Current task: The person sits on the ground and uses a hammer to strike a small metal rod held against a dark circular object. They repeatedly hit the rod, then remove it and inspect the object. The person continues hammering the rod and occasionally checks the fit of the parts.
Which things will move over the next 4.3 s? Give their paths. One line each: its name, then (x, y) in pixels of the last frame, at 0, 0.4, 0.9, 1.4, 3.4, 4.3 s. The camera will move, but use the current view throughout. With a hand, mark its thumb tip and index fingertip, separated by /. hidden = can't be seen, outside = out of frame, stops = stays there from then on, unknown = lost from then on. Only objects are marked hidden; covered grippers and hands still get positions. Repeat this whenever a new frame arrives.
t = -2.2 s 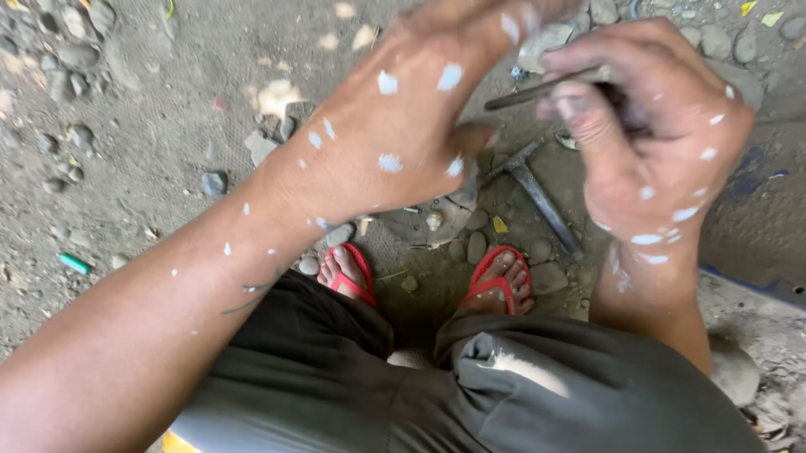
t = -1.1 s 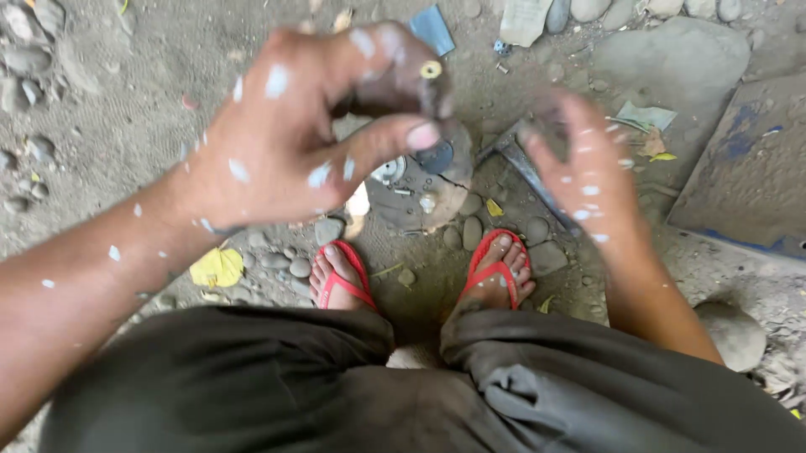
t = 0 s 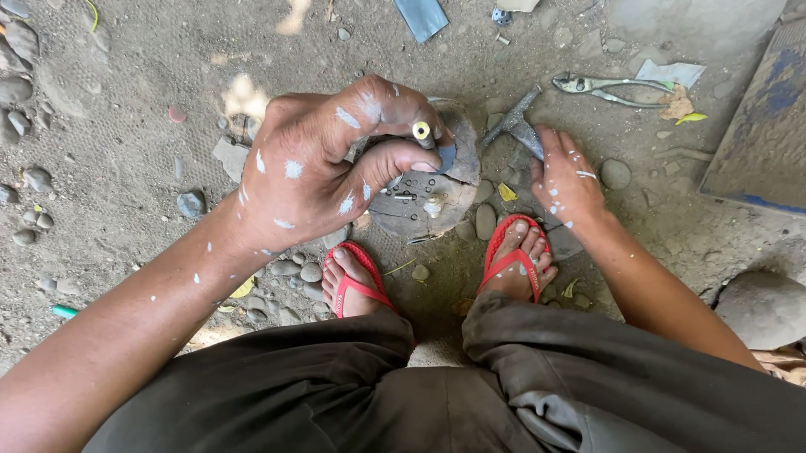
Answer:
T-shaped metal hammer: (528, 137) (529, 138) (539, 138) outside (613, 148) hidden
thin metal punch rod with a brass-colored end: (426, 138) (428, 133) (428, 139) (429, 172) (436, 165) (475, 134)
left hand: (434, 166)/(417, 127) (436, 157)/(424, 124) (435, 165)/(419, 130) (423, 196)/(403, 174) (428, 170)/(406, 162) (367, 179)/(416, 148)
right hand: (541, 167)/(542, 126) (544, 168)/(544, 125) (559, 170)/(556, 131) outside (746, 95)/outside (549, 103)/(549, 91)

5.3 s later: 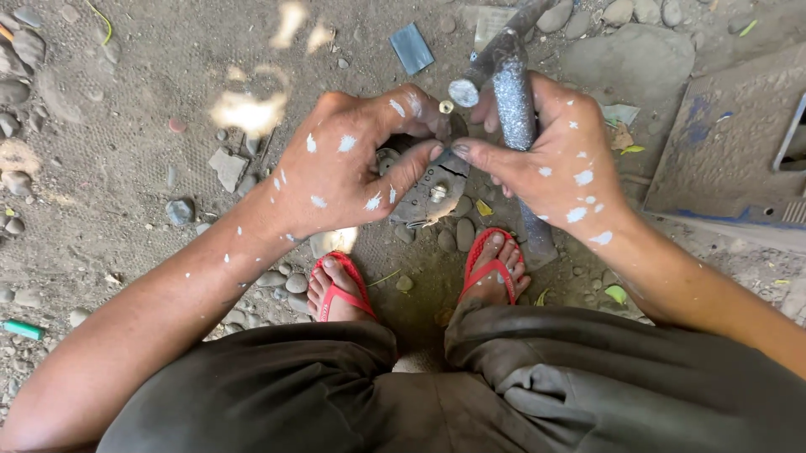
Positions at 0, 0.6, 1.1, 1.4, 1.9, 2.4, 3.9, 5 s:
T-shaped metal hammer: (513, 101) (508, 99) (506, 99) (506, 102) (505, 102) (616, 109) (755, 80) (494, 109)
thin metal punch rod with a brass-colored end: (445, 120) (447, 141) (450, 133) (448, 134) (449, 137) (451, 146) (446, 149) (421, 114)
left hand: (425, 153)/(434, 131) (420, 160)/(439, 139) (419, 158)/(439, 138) (418, 160)/(439, 138) (418, 162)/(440, 137) (416, 167)/(433, 146) (415, 165)/(434, 146) (410, 147)/(412, 127)
right hand: (471, 156)/(484, 126) (467, 155)/(478, 125) (466, 155)/(480, 127) (466, 157)/(479, 129) (465, 156)/(479, 130) (574, 121)/(603, 85) (657, 116)/(673, 120) (451, 167)/(472, 122)

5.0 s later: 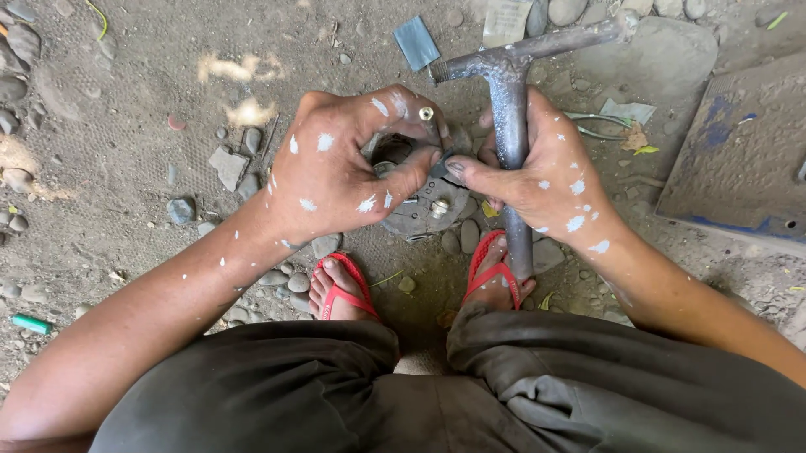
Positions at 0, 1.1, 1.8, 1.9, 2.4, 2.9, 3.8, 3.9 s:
T-shaped metal hammer: (509, 113) (605, 80) (801, 12) (614, 106) (566, 116) (515, 103) (506, 111) (506, 111)
thin metal punch rod with a brass-colored end: (431, 125) (462, 156) (461, 146) (455, 146) (443, 154) (430, 162) (425, 143) (429, 145)
left hand: (419, 159)/(421, 139) (442, 167)/(446, 152) (424, 177)/(450, 146) (421, 174)/(449, 138) (416, 179)/(448, 140) (420, 166)/(432, 153) (405, 170)/(437, 146) (410, 170)/(437, 152)
right hand: (462, 174)/(485, 127) (611, 85)/(592, 40) (764, 162)/(790, 146) (647, 137)/(666, 114) (551, 142)/(555, 70) (459, 159)/(496, 112) (459, 162)/(484, 124) (460, 162)/(484, 122)

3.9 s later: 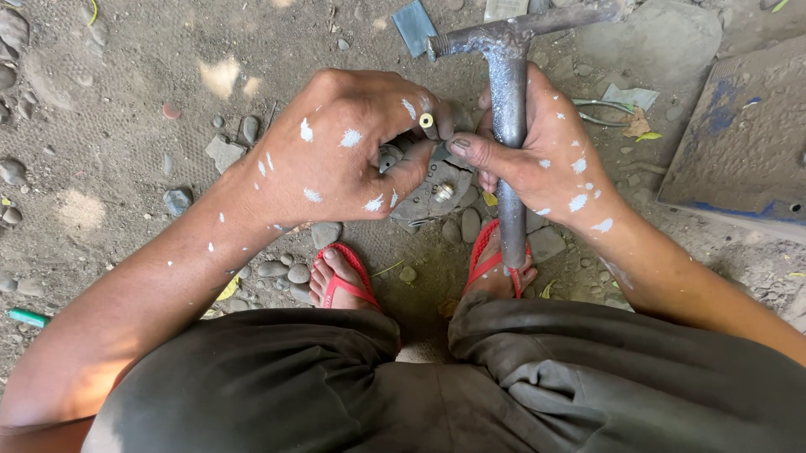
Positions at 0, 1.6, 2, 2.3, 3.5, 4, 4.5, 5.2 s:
T-shaped metal hammer: (509, 98) (623, 83) (522, 135) (704, 64) (512, 89) (527, 72) (606, 83) (549, 82)
thin metal punch rod with a brass-colored end: (431, 128) (437, 137) (439, 126) (440, 118) (419, 102) (441, 116) (449, 117) (436, 102)
small dark round disc: (442, 150) hidden hidden hidden (453, 130) hidden hidden (453, 144)
left hand: (411, 154)/(439, 135) (408, 167)/(399, 158) (404, 164)/(400, 156) (411, 149)/(400, 141) (412, 137)/(433, 117) (412, 150)/(415, 139) (411, 158)/(414, 141) (421, 133)/(436, 126)
right hand: (462, 150)/(487, 109) (634, 96)/outside (566, 127)/(599, 57) (609, 75)/outside (468, 152)/(481, 110) (503, 105)/(500, 65) (579, 99)/outside (468, 152)/(529, 86)

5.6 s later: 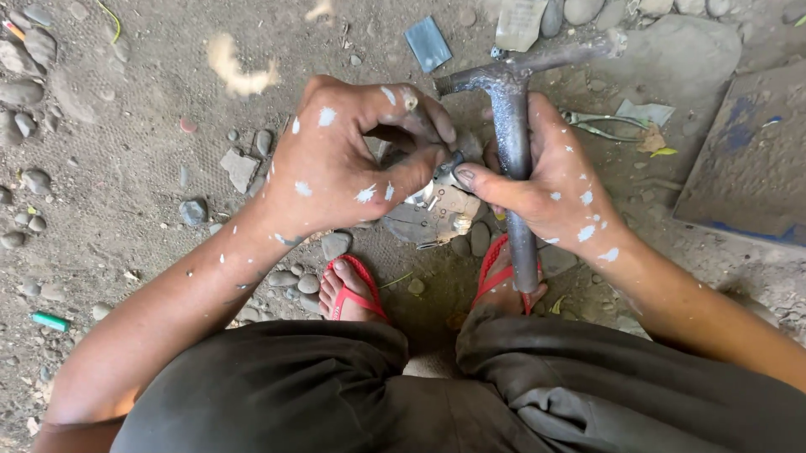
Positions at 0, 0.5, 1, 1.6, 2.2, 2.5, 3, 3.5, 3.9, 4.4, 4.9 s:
T-shaped metal hammer: (510, 126) (510, 123) (518, 119) (533, 129) (541, 147) (513, 146) (513, 146) (513, 146) hidden hidden hidden
thin metal punch rod with a brass-colored end: (421, 117) (445, 169) (448, 157) (434, 111) (441, 123) (417, 99) (400, 89) (403, 84) (401, 96) (428, 100) (431, 94)
small dark round disc: (451, 166) hidden hidden (454, 164) (454, 164) (454, 164) (442, 161) (442, 163) (466, 116) (473, 91) (463, 105)
left hand: (426, 160)/(435, 148) (426, 169)/(445, 151) (434, 163)/(456, 148) (428, 147)/(436, 128) (426, 148)/(435, 134) (418, 125)/(437, 113) (419, 122)/(425, 112) (415, 117)/(424, 105) (445, 139)/(444, 117) (452, 134)/(459, 98) (450, 124)/(451, 107)
right hand: (470, 179)/(487, 127) (467, 174)/(488, 132) (473, 172)/(485, 119) (493, 161)/(492, 118) (539, 158)/(542, 138) (466, 191)/(456, 150) (466, 167)/(446, 129) (464, 165)/(455, 150) (489, 121)/(498, 100) (481, 115)/(491, 79) (485, 123)/(475, 113)

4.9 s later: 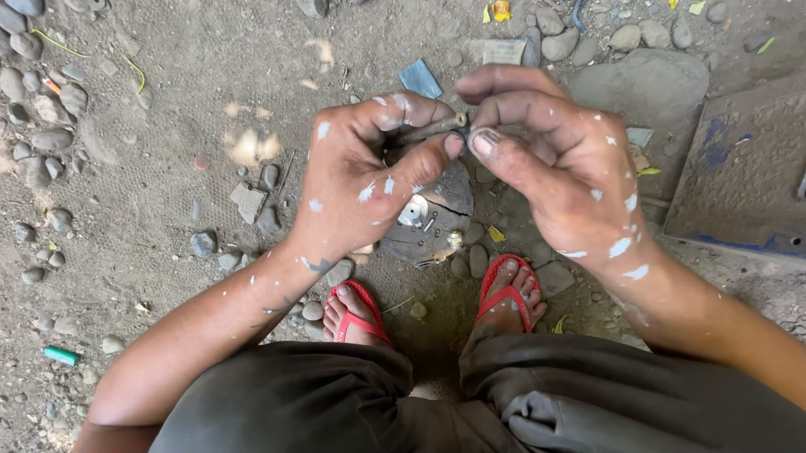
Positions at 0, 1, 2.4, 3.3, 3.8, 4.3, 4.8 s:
T-shaped metal hammer: hidden hidden hidden hidden (528, 192) (611, 130) (701, 125)
thin metal punch rod with a brass-colored end: (435, 128) (447, 120) (454, 143) (462, 153) (468, 161) (462, 164) (472, 174)
small dark round disc: (462, 138) (470, 149) (469, 183) (471, 188) hidden hidden hidden
left hand: (451, 154)/(452, 139) (450, 158)/(464, 153) (462, 175)/(461, 152) (467, 179)/(462, 162) (468, 189)/(465, 159) (464, 195)/(459, 161) (462, 196)/(467, 173)
right hand: (482, 153)/(473, 144) (490, 162)/(483, 150) (490, 184)/(484, 177) (485, 194)/(486, 183) (533, 211)/(545, 195) (588, 146)/(606, 126) (670, 164)/(693, 149)

